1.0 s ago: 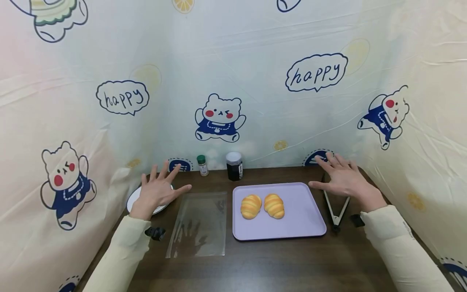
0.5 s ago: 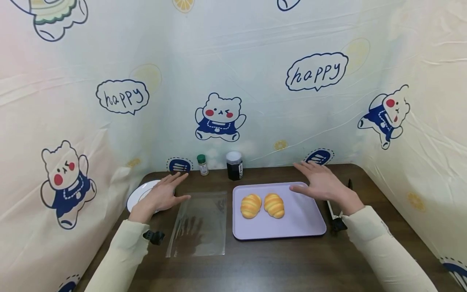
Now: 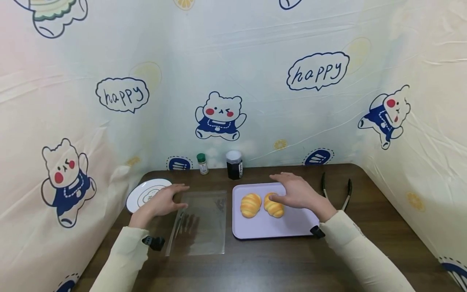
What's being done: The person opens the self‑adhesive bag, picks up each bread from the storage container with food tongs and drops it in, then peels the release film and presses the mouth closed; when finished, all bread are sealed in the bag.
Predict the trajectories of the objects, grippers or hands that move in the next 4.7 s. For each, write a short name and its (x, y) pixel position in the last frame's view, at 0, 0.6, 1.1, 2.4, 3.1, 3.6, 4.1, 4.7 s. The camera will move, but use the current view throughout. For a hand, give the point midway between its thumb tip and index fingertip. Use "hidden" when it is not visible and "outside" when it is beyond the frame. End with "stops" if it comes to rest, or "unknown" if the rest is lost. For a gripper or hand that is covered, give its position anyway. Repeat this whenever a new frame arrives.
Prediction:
clear plastic self-adhesive bag: (199, 222) (199, 222) (199, 222) (199, 222) (201, 221) (201, 219) (198, 217) (204, 211)
left hand: (181, 196) (180, 204) (179, 209) (181, 218) (181, 220) (179, 214) (176, 205) (185, 202)
right hand: (263, 188) (242, 202) (229, 211) (215, 230) (214, 232) (216, 221) (226, 205) (236, 195)

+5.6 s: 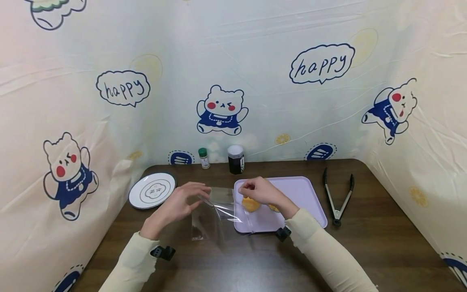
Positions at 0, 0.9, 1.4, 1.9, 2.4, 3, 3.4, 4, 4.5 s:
left hand: (198, 202) (206, 199) (221, 202) (222, 204) (223, 204) (218, 201) (217, 201) (218, 202) (213, 201)

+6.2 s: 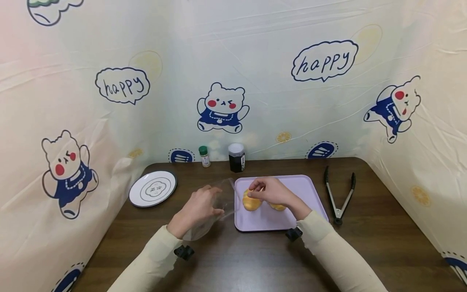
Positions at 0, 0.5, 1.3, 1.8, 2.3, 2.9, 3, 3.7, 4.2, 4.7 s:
black-tipped metal food tongs: (339, 196) (339, 196) (339, 196) (340, 197) (339, 193) (340, 189) (340, 190) (321, 181) (294, 192) (282, 200)
left hand: (216, 203) (214, 203) (213, 203) (213, 203) (213, 203) (212, 202) (212, 202) (211, 201) (208, 199) (207, 198)
right hand: (243, 194) (276, 182) (324, 188) (334, 194) (339, 197) (341, 197) (340, 198) (323, 186) (294, 193) (280, 202)

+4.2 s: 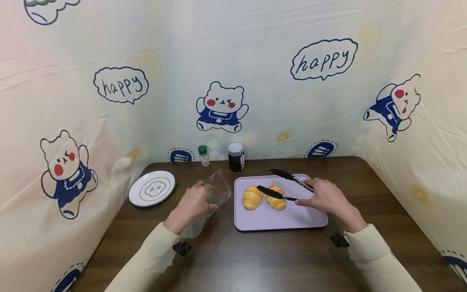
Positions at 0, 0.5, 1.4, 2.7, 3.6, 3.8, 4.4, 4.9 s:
black-tipped metal food tongs: (293, 191) (282, 199) (280, 200) (257, 190) (258, 198) (259, 200) (258, 204) (258, 203)
golden croissant-shaped bread: (252, 198) (252, 198) (252, 198) (220, 186) (226, 198) (228, 199) (226, 206) (226, 206)
right hand: (294, 192) (280, 201) (278, 202) (260, 195) (261, 200) (262, 202) (259, 205) (257, 205)

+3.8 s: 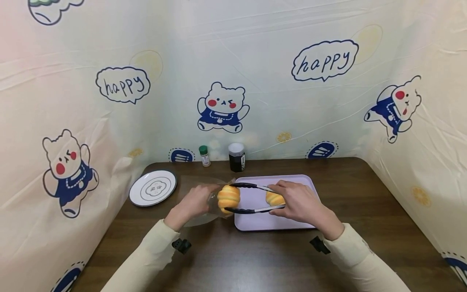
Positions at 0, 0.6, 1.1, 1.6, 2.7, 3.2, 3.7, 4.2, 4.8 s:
golden croissant-shaped bread: (228, 199) (227, 206) (227, 206) (229, 202) (227, 207) stops
left hand: (208, 198) (213, 201) stops

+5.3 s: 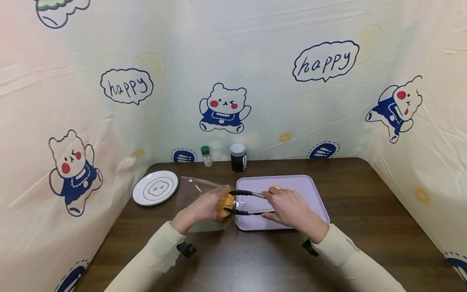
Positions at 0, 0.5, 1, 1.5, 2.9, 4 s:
black-tipped metal food tongs: (255, 204) (254, 204) (253, 202) (250, 205) (250, 207) (246, 207)
right hand: (256, 206) (255, 207) (252, 206) (249, 208) (250, 209) (245, 209)

